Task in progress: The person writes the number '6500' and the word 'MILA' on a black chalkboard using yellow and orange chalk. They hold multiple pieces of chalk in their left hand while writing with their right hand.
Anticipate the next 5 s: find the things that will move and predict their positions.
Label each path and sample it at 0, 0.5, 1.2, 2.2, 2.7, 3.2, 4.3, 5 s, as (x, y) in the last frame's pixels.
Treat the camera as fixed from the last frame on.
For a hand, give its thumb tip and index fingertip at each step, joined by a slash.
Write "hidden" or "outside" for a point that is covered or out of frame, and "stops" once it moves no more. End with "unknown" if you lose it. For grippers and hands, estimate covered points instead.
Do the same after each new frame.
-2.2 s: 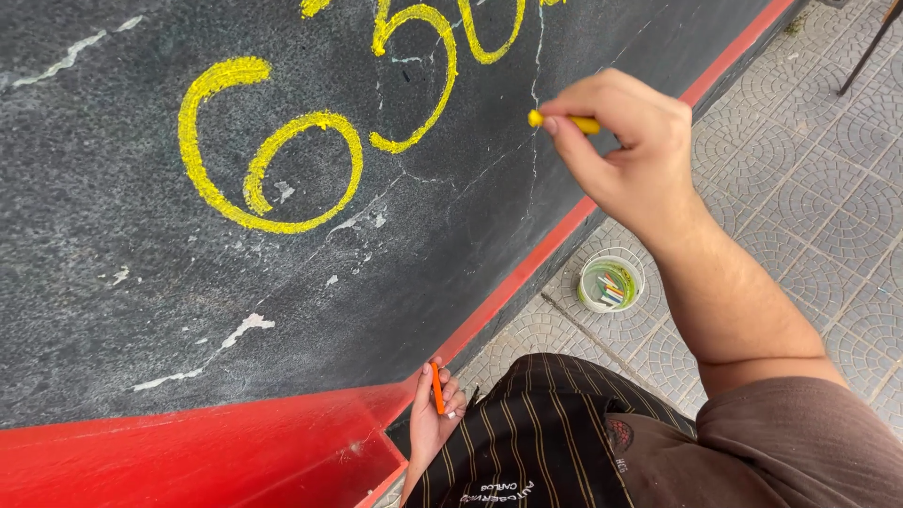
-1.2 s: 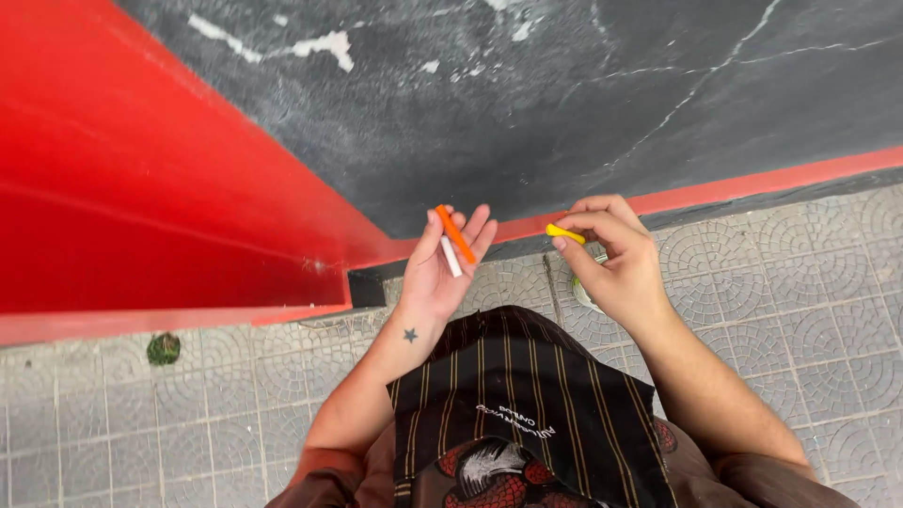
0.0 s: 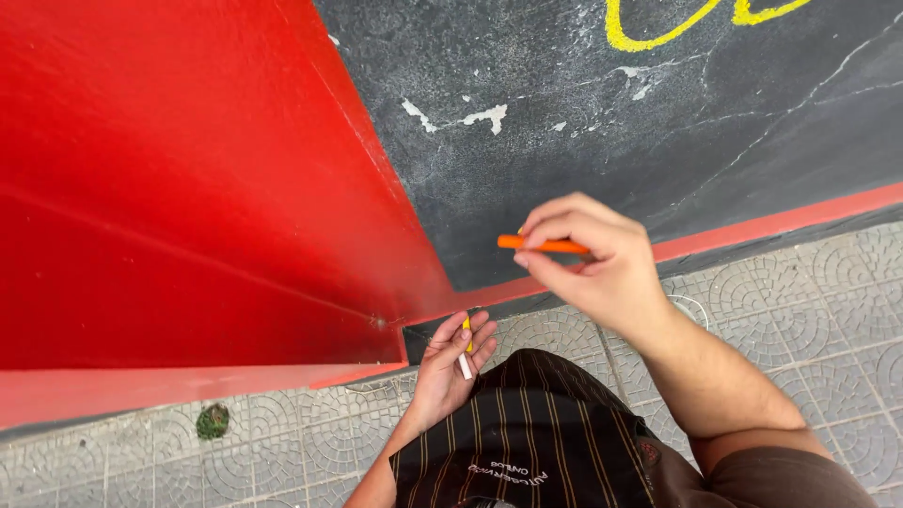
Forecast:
yellow chalk stick: (467, 334) (433, 344) (430, 327) (426, 330) (425, 331) (422, 329) (427, 333) (426, 343)
orange chalk stick: (543, 246) (574, 46) (509, 48) (602, 69) (586, 61) (571, 53) (567, 179) (562, 106)
white chalk stick: (464, 365) (419, 370) (415, 351) (410, 352) (410, 355) (407, 351) (412, 355) (411, 366)
left hand: (467, 333)/(465, 312) (435, 341)/(446, 320) (433, 323)/(446, 306) (430, 326)/(442, 309) (429, 326)/(441, 309) (426, 324)/(439, 308) (431, 328)/(444, 312) (429, 337)/(442, 322)
right hand: (519, 255)/(523, 249) (560, 0)/(565, 36) (498, 5)/(490, 3) outside/(591, 64) unknown

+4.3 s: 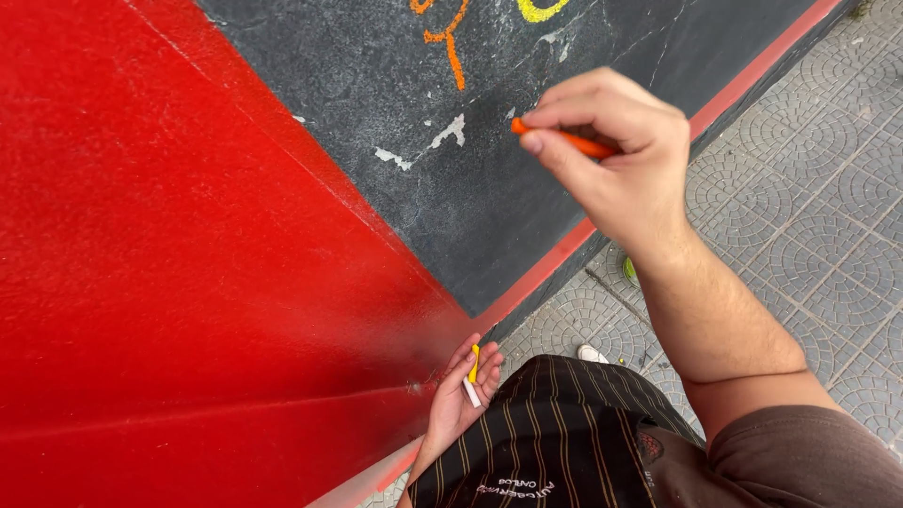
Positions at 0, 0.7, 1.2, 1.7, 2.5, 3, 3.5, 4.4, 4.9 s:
yellow chalk stick: (474, 364) (479, 375) (483, 372) (478, 371) (558, 355) (693, 363) (778, 332) (864, 187) outside
orange chalk stick: (567, 140) (535, 78) (511, 31) (545, 154) (671, 323) (866, 369) outside (876, 193) outside
white chalk stick: (471, 392) (476, 403) (480, 400) (476, 399) (547, 380) (683, 390) (769, 361) (859, 215) outside
left hand: (475, 358)/(479, 337) (478, 368)/(482, 347) (482, 365)/(486, 344) (477, 365)/(482, 344) (555, 344)/(563, 338) (691, 350)/(697, 339) (775, 314)/(782, 303) (864, 173)/(869, 163) outside

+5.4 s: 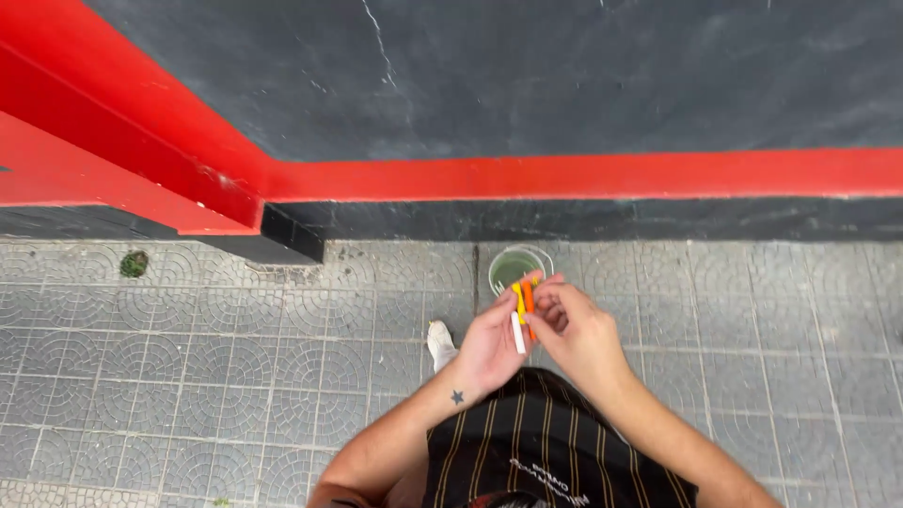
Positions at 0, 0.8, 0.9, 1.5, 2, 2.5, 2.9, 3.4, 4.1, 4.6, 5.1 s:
yellow chalk stick: (519, 303) (489, 294) (483, 291) (478, 284) (505, 315) (513, 313) (490, 294) (428, 261) (380, 249) (395, 256) (419, 285)
orange chalk stick: (529, 305) (551, 297) (545, 298) (560, 326) (570, 338) (596, 343) (579, 317) (518, 276) (465, 264) (481, 279) (504, 307)
white chalk stick: (518, 333) (482, 316) (474, 313) (468, 307) (494, 334) (506, 337) (484, 319) (423, 284) (374, 269) (388, 276) (412, 307)
left hand: (519, 289)/(541, 267) (489, 281)/(513, 271) (483, 277)/(507, 271) (480, 271)/(505, 269) (509, 303)/(531, 296) (528, 313)/(539, 292) (503, 291)/(515, 272) (432, 253)/(451, 239) (383, 240)/(405, 227) (399, 248)/(422, 238) (423, 278)/(445, 266)
right hand: (529, 315)/(537, 295) (543, 310)/(542, 287) (541, 309)/(538, 295) (559, 337)/(554, 321) (565, 343)/(562, 335) (594, 347)/(589, 339) (579, 321)/(578, 314) (517, 281)/(514, 274) (463, 270)/(462, 262) (480, 284)/(476, 280) (503, 310)/(499, 309)

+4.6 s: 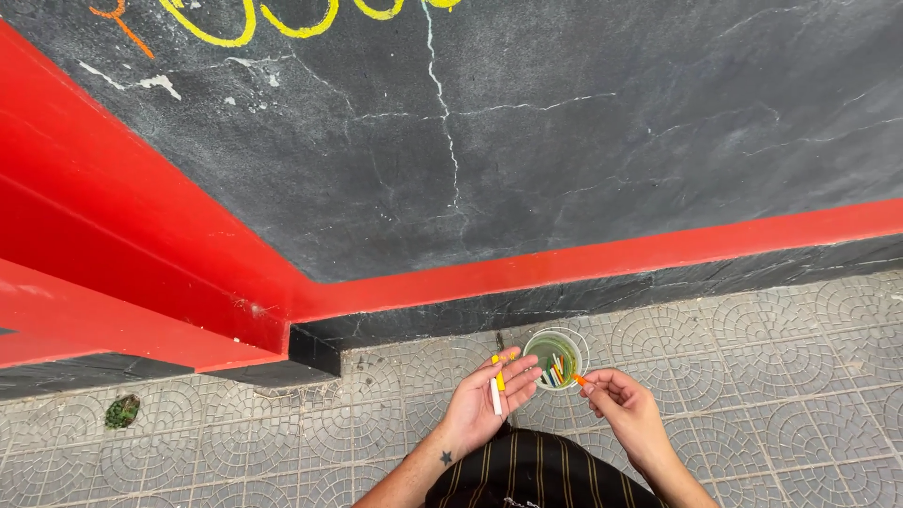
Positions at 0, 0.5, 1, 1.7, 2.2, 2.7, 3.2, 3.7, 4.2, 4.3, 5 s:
yellow chalk stick: (498, 374) (530, 402) (542, 420) (543, 432) (519, 431) (437, 424) (365, 440) (352, 441) (344, 437) (342, 436) (357, 429)
orange chalk stick: (587, 384) (619, 410) (633, 428) (629, 438) (606, 433) (528, 429) (455, 447) (445, 460) (434, 458) (431, 457) (441, 459)
white chalk stick: (495, 397) (528, 426) (542, 446) (543, 459) (518, 457) (433, 450) (361, 466) (345, 466) (337, 463) (334, 464) (347, 455)
left hand: (502, 365)/(521, 350) (535, 393)/(550, 376) (548, 407)/(562, 392) (548, 422)/(562, 404) (523, 420)/(539, 402) (441, 416)/(459, 397) (367, 431)/(390, 410) (354, 433)/(378, 414) (346, 428)/(370, 411) (345, 429)/(369, 411) (358, 421)/(382, 407)
right hand: (587, 389)/(581, 385) (620, 414)/(614, 413) (637, 432)/(628, 425) (634, 443)/(625, 435) (608, 438)/(601, 433) (525, 433)/(521, 431) (442, 445)/(441, 444) (433, 459)/(433, 455) (421, 458)/(422, 453) (420, 457)/(420, 452) (425, 457)/(428, 456)

